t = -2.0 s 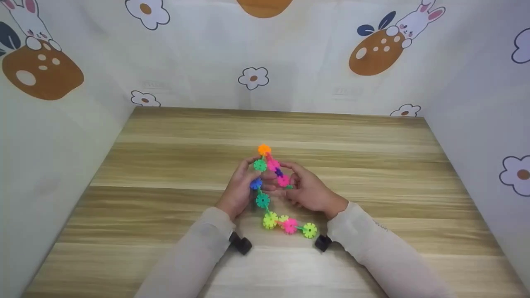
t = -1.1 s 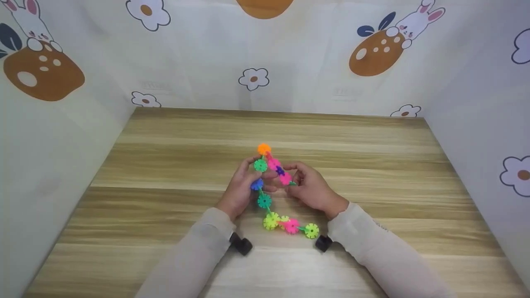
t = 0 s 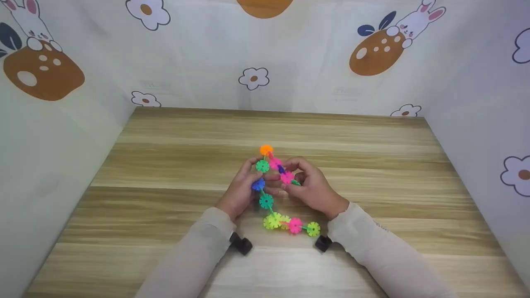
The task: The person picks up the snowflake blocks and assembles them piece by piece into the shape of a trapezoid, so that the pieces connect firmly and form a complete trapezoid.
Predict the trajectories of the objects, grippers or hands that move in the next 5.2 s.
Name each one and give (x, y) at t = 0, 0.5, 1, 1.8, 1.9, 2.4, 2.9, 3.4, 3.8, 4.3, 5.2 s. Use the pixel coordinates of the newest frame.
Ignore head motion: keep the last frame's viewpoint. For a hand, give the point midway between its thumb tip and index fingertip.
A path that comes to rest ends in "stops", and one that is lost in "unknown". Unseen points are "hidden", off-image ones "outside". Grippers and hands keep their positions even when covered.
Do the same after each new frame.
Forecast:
yellow-green snowflake block: (284, 221) (284, 221) (284, 221) (284, 221) (284, 221) (284, 221) (284, 221) (284, 221) (286, 211) (288, 200) (287, 200)
right hand: (278, 178) (275, 178) (276, 177) (277, 177) (278, 178) (278, 177) (283, 186) (285, 222) (288, 213) (288, 201) (286, 198)

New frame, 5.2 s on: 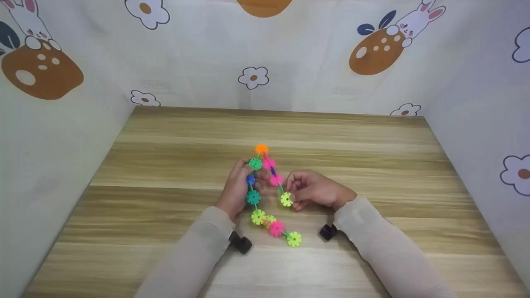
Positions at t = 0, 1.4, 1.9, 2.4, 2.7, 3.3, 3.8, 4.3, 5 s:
right hand: (286, 197) (287, 195) (288, 195) (287, 194) (287, 193) (285, 192) (282, 190) (278, 192) (275, 194)

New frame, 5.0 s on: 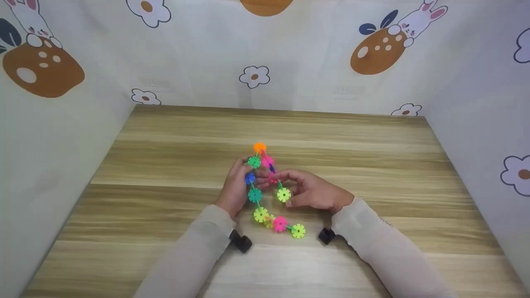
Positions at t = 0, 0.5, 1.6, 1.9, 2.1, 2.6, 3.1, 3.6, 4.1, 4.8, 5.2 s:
yellow-green snowflake block: (284, 195) (283, 194) (281, 194) (280, 194) (280, 196) (280, 195) (285, 194) (285, 189) (284, 185) (286, 176) (286, 171)
yellow-green snowflake block: (270, 221) (270, 221) (270, 221) (270, 221) (270, 221) (276, 203) (282, 201) (290, 196) (289, 193) (293, 180) (294, 175)
right hand: (276, 194) (274, 192) (275, 191) (282, 193) (283, 202) (286, 199) (282, 205) (288, 201) (290, 198) (293, 187) (291, 182)

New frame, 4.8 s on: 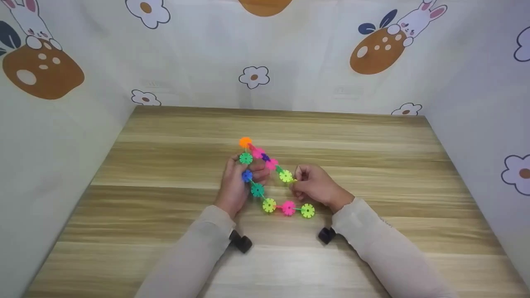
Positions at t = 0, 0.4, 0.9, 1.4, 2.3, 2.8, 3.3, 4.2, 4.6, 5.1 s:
yellow-green snowflake block: (286, 176) (286, 171) (295, 168) (296, 171) (299, 170) (292, 176) (277, 166) (284, 173) (284, 175) (284, 169)
yellow-green snowflake block: (293, 180) (294, 176) (305, 171) (305, 173) (307, 175) (299, 180) (286, 171) (293, 181) (292, 181) (293, 175)
right hand: (293, 187) (291, 182) (292, 173) (285, 173) (290, 175) (283, 179) (295, 188) (296, 187) (295, 187) (295, 181)

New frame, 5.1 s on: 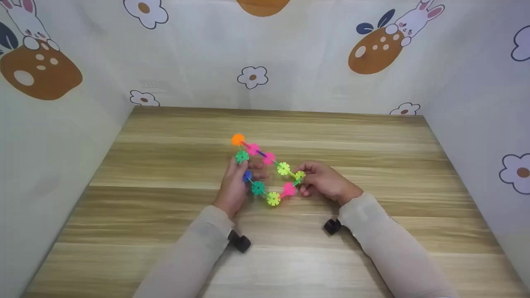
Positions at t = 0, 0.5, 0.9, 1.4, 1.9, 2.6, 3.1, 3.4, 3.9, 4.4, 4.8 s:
multicolored snowflake block assembly: (248, 176) (248, 176) (249, 176) (249, 177) (252, 178) (260, 182) stops
yellow-green snowflake block: (283, 169) (283, 169) (284, 169) (286, 169) (289, 167) (298, 165) (299, 165) (299, 165) stops
yellow-green snowflake block: (292, 175) (291, 176) (292, 175) (294, 174) hidden hidden hidden hidden hidden (307, 169) hidden
left hand: (245, 161) (245, 159) (245, 160) (247, 161) (251, 163) (260, 171) stops
right hand: (294, 181) (293, 179) (288, 182) (291, 178) (291, 176) (296, 168) (297, 168) (298, 168) (299, 174) (300, 165) (296, 168)

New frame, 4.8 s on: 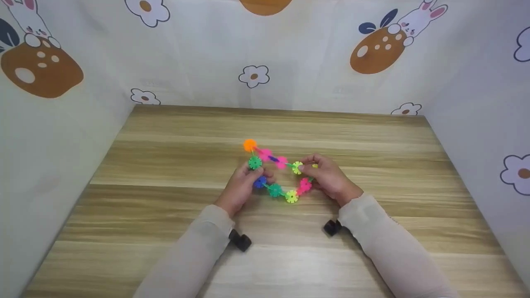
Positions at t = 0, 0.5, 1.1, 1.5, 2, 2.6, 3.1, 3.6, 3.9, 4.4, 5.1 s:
multicolored snowflake block assembly: (260, 182) (260, 181) (262, 183) (263, 183) (260, 182) (256, 180) (260, 182) (261, 183) (258, 180) (253, 179) (250, 177)
yellow-green snowflake block: hidden hidden hidden hidden (308, 170) (304, 166) hidden hidden hidden (301, 162) (300, 163)
left hand: (261, 170) (260, 170) (263, 172) (263, 172) (261, 171) (255, 167) (260, 170) (261, 170) (258, 168) (249, 165) (244, 158)

